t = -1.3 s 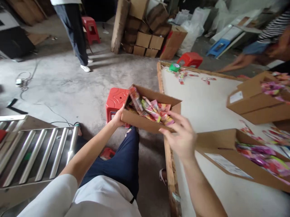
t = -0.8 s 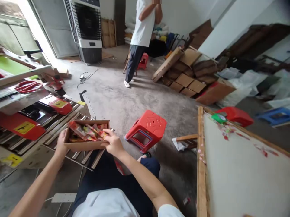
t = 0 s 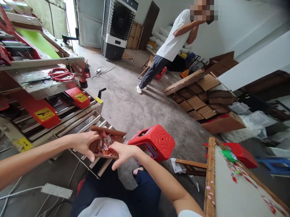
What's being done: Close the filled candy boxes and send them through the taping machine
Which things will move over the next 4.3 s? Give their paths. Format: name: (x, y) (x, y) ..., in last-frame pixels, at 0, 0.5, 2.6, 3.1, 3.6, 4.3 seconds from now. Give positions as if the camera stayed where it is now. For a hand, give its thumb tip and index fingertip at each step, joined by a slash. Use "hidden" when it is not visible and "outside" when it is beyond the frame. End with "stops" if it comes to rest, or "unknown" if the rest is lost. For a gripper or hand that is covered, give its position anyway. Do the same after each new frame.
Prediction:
cardboard candy box: hidden hidden outside outside (110, 144) (108, 143)
left hand: (96, 154)/(101, 142) (93, 134)/(98, 130) outside/(184, 206) unknown
right hand: (110, 162)/(110, 153) (110, 151)/(115, 129) outside outside (123, 151)/(117, 149) (104, 161)/(104, 146)

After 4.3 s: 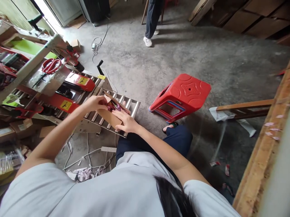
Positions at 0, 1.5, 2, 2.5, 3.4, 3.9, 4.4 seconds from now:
cardboard candy box: hidden outside (263, 165) (150, 118) (103, 114) (106, 115) (106, 116)
right hand: (115, 127)/(110, 116) outside unknown

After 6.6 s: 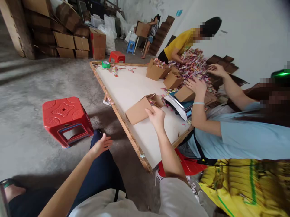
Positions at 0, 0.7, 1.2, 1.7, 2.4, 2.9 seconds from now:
cardboard candy box: (144, 108) outside hidden outside outside outside
left hand: (106, 132)/(112, 138) (23, 164)/(43, 153) unknown
right hand: (146, 110)/(148, 112) outside outside unknown

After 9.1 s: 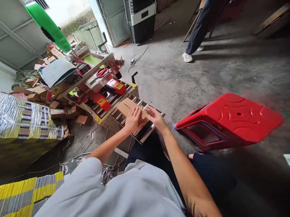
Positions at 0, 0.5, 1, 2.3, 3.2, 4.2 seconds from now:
cardboard candy box: hidden hidden hidden (146, 120) (137, 117) (137, 116)
right hand: (146, 115)/(144, 106) (197, 158)/(195, 154) unknown

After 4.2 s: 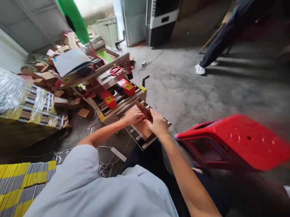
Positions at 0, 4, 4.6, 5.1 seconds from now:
cardboard candy box: hidden (141, 117) (146, 113) (148, 113)
left hand: (145, 117)/(145, 119) (123, 109)/(128, 109) (133, 107)/(132, 102) (136, 114)/(136, 111)
right hand: (146, 119)/(150, 108) (154, 127)/(155, 131) (134, 122)/(132, 112) (143, 117)/(136, 110)

